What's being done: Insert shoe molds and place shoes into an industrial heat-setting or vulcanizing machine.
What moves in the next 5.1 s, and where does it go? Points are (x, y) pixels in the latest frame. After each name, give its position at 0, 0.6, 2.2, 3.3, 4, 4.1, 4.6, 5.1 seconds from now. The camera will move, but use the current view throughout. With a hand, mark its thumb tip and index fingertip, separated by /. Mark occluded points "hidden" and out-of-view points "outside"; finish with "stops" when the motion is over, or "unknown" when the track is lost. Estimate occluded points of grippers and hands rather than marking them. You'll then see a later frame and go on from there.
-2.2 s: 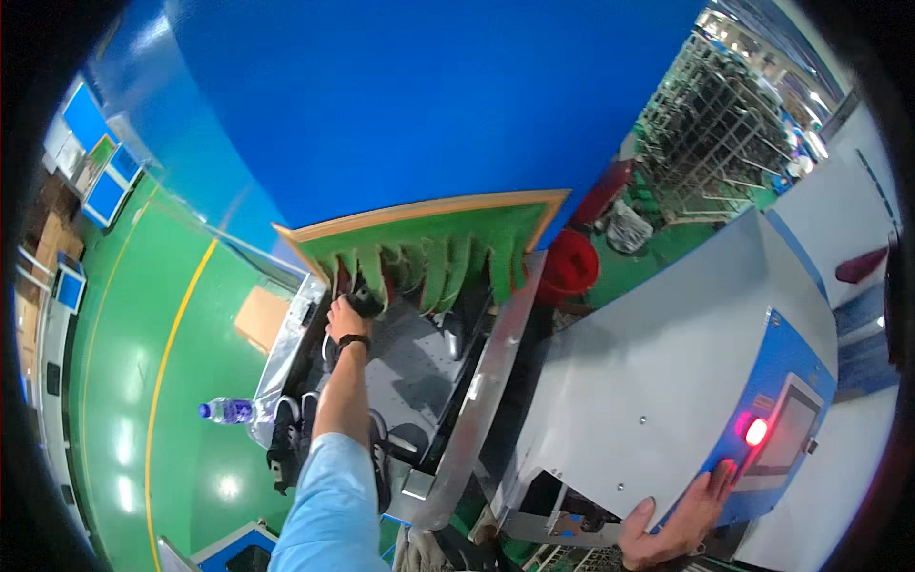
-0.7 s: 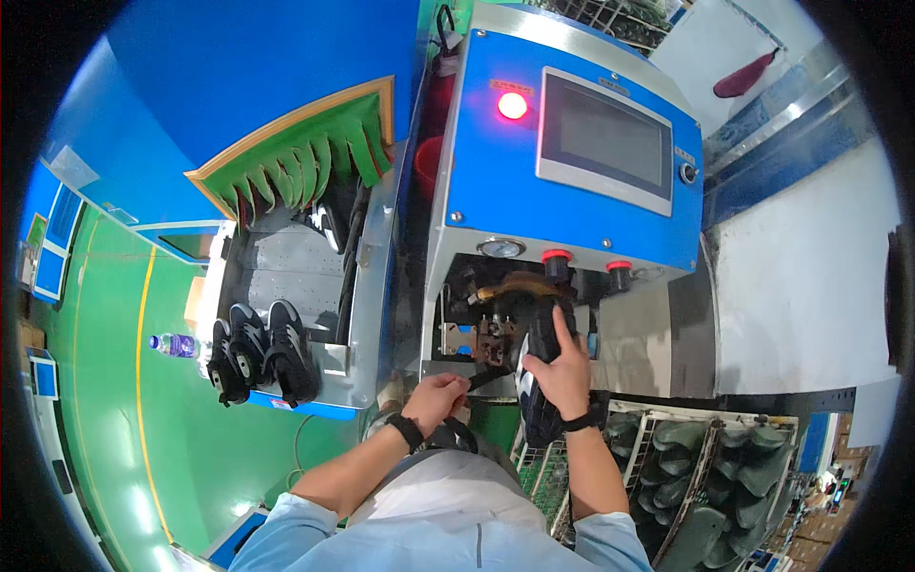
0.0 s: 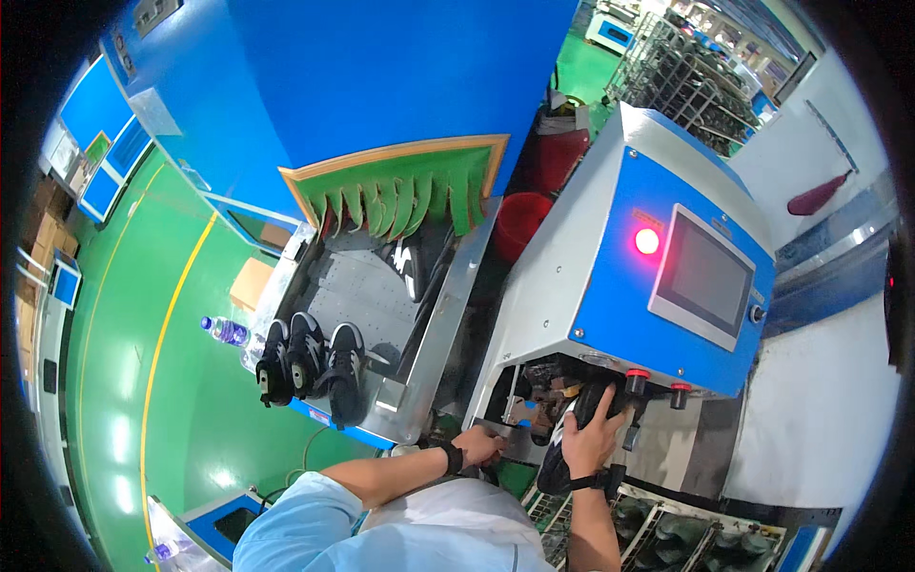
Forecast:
black sneaker with white logo: (575, 433) (527, 518) (423, 453) outside outside outside (233, 570) outside
black sneaker with white logo: (345, 372) (345, 372) (345, 372) outside outside outside outside outside
left hand: (505, 441)/(502, 447) (514, 464)/(509, 497) (389, 466)/(388, 449) outside outside outside outside outside
right hand: (575, 415)/(615, 386) (505, 545)/(533, 515) outside (518, 433)/(516, 423) (534, 453)/(531, 442) (531, 457)/(528, 448) (459, 459)/(458, 451) (349, 460)/(354, 447)

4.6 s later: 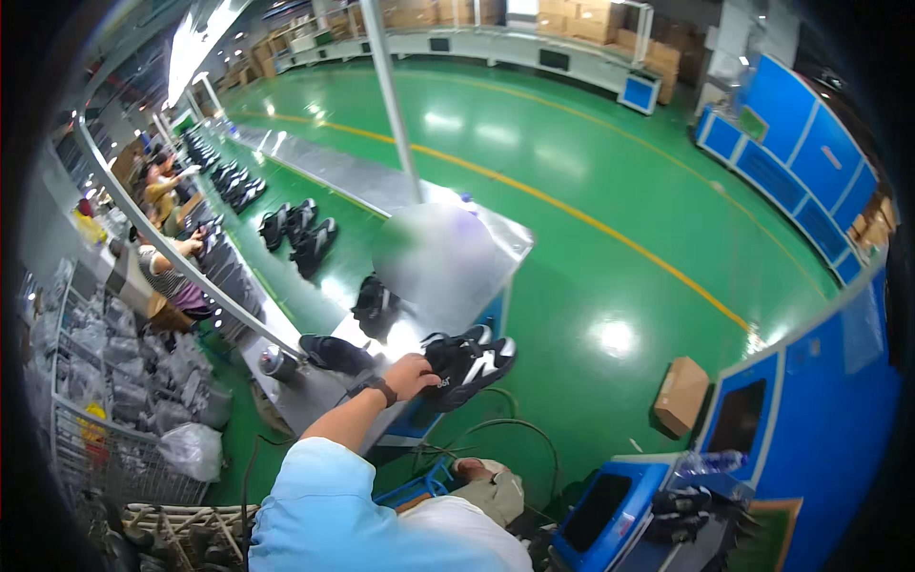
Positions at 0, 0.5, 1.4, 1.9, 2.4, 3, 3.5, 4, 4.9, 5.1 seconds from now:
black sneaker with white logo: (472, 373) (428, 319) (340, 267) hidden hidden hidden hidden hidden hidden hidden
black sneaker with white logo: (455, 349) (406, 291) (319, 246) hidden hidden hidden hidden hidden hidden hidden
black sneaker with white logo: outside outside outside outside outside (699, 570) outside outside outside outside
left hand: (437, 382)/(427, 380) (400, 351)/(391, 346) (392, 299)/(391, 297) (597, 527)/(604, 520) outside/(631, 564) (675, 571)/(701, 550) outside outside outside outside
right hand: outside (593, 556)/(595, 554) outside outside unknown

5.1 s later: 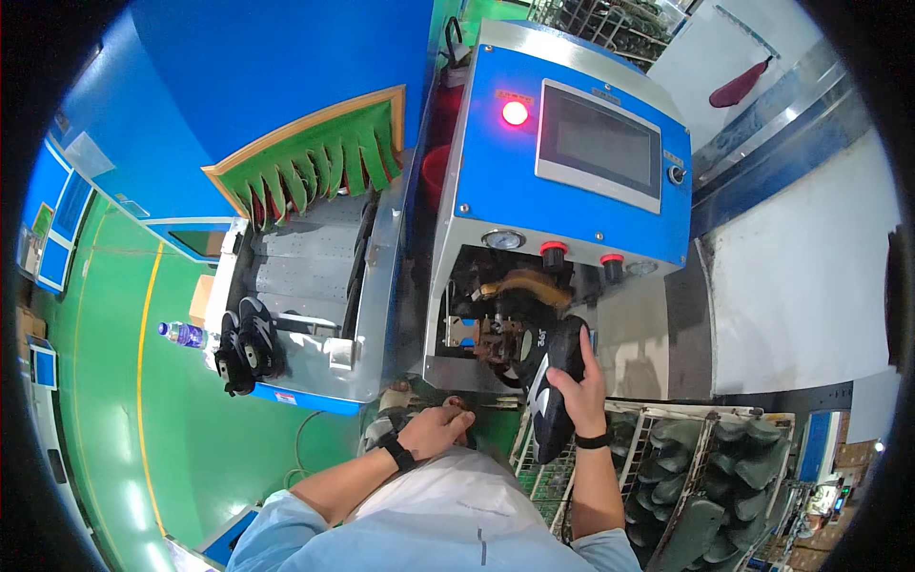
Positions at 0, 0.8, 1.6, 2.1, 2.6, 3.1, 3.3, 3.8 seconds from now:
black sneaker with white logo: (555, 386) (524, 345) (461, 450) (455, 445) (499, 487) (418, 438) (303, 343) (292, 350)
green plastic shoe last: (526, 345) hidden (517, 359) (521, 472) hidden hidden hidden hidden
left hand: (469, 413)/(461, 428) (438, 385)/(431, 390) (453, 396)/(465, 418) (448, 434)/(446, 412) (492, 484)/(497, 464) (338, 441)/(348, 418) (303, 385)/(293, 378) (277, 293)/(274, 277)
right hand: (555, 373)/(579, 330) (517, 323)/(553, 284) (499, 417)/(523, 399) (483, 498)/(521, 490) (533, 567)/outside (542, 513)/(548, 512) (559, 439)/(565, 426) (478, 204)/(506, 158)

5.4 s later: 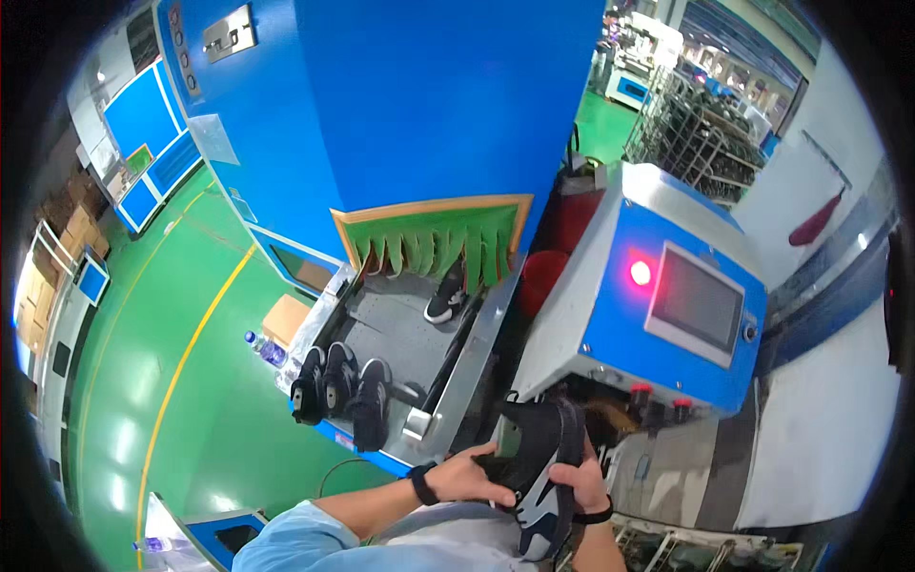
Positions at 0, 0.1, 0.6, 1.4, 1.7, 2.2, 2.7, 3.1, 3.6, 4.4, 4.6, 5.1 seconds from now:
black sneaker with white logo: (370, 405) (370, 405) (370, 405) (370, 405) (370, 405) (370, 405) (370, 405) (370, 405) (369, 399) (366, 390) (364, 399) (271, 552)
black sneaker with white logo: (543, 472) (548, 507) (596, 507) (586, 459) (591, 456) (539, 541) (461, 491) (504, 532) (510, 553) (396, 402) (402, 407) (294, 543)
green plastic shoe last: (506, 436) (522, 464) (583, 466) hidden hidden (578, 468) (566, 461) outside hidden hidden hidden hidden
left hand: (504, 503)/(511, 454) (517, 519)/(522, 488) (548, 515)/(531, 526) (534, 457)/(533, 469) (532, 474)/(527, 484) (552, 505)/(539, 527) (465, 471)/(463, 471) (517, 523)/(516, 515) (529, 557)/(528, 547) (385, 443)/(373, 434) (386, 454)/(376, 446) outside/(291, 570)
right hand: (549, 470)/(561, 419) (562, 486)/(553, 466) (611, 492)/(631, 465) (586, 441)/(625, 413) (582, 456)/(629, 443) (550, 553)/(572, 529) (541, 493)/(572, 473) outside outside (568, 557)/(563, 560) (573, 527)/(576, 519) (547, 482)/(547, 475)

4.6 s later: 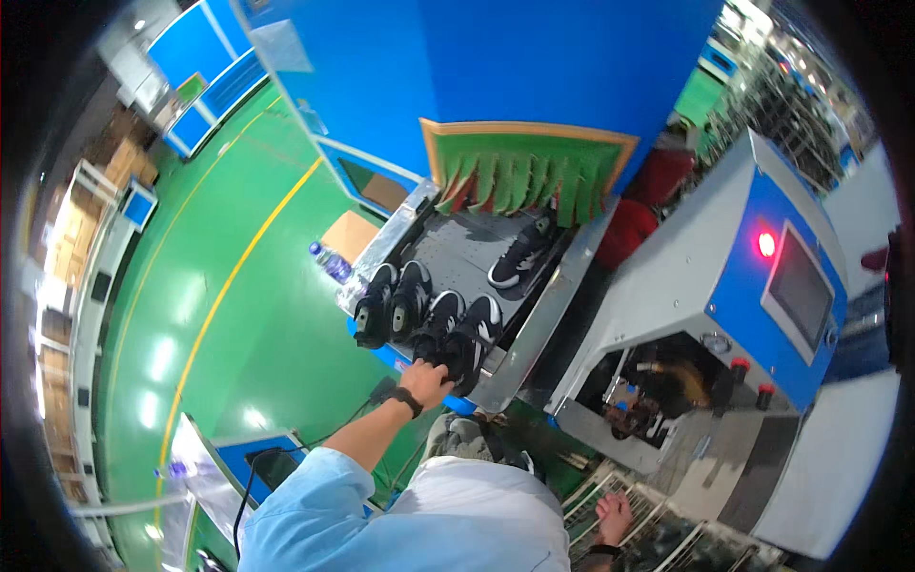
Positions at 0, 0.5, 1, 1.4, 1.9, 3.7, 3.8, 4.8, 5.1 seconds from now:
black sneaker with white logo: (436, 327) (305, 487) (217, 553) hidden hidden hidden hidden hidden hidden
black sneaker with white logo: (473, 340) (331, 478) (222, 546) hidden hidden hidden hidden hidden hidden
black sneaker with white logo: (522, 253) (522, 253) (522, 253) (522, 253) (528, 245) (671, 414) (677, 403) (609, 495) (575, 478)
green plastic shoe last: hidden hidden hidden hidden (529, 241) hidden hidden (643, 422) (642, 427)
left hand: (449, 389)/(438, 380) (334, 510)/(322, 505) (258, 505)/(261, 507) (503, 325)/(499, 310) (529, 265)/(512, 252) (566, 443)/(557, 441) (561, 438)/(554, 436) (603, 438)/(595, 469) (565, 450)/(560, 458)
right hand: (614, 496)/(617, 487) (602, 443)/(601, 436) (615, 414)/(610, 405) (714, 302)/(743, 267) (701, 309)/(732, 282) (649, 406)/(683, 385) (648, 396)/(679, 376) (556, 514)/(602, 477) (620, 434)/(632, 424)

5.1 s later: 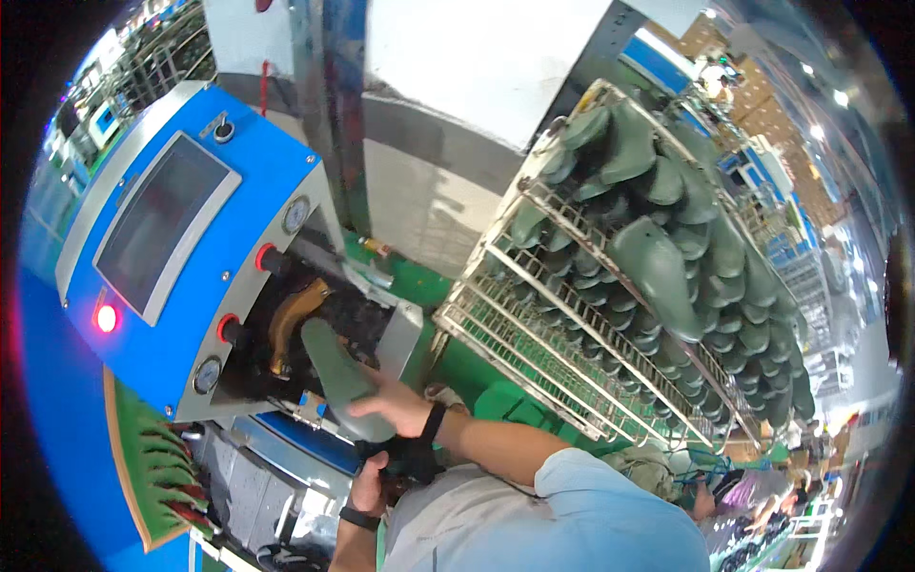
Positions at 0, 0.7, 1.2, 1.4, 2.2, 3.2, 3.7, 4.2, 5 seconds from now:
black sneaker with white logo: (403, 458) (417, 473) (397, 446) (397, 419) (446, 392) (426, 431) (416, 505) (414, 429) (286, 526)
green plastic shoe last: (658, 276) (658, 276) (658, 276) (658, 276) (639, 270) (514, 364) hidden hidden hidden
left hand: (380, 455)/(395, 446) (409, 483)/(388, 483) (374, 448)/(373, 451) (376, 416)/(376, 420) (447, 389)/(434, 379) (417, 433)/(415, 437) (386, 523)/(392, 524) (385, 435)/(382, 437) (291, 568)/(284, 553)
right hand: (347, 417)/(350, 374) (472, 334)/(481, 330) (450, 345)/(455, 333) (465, 367)/(466, 353) (647, 329)/(670, 285) (519, 380)/(527, 365) (492, 336)/(502, 332) (478, 372)/(475, 368) (415, 358)/(405, 352)

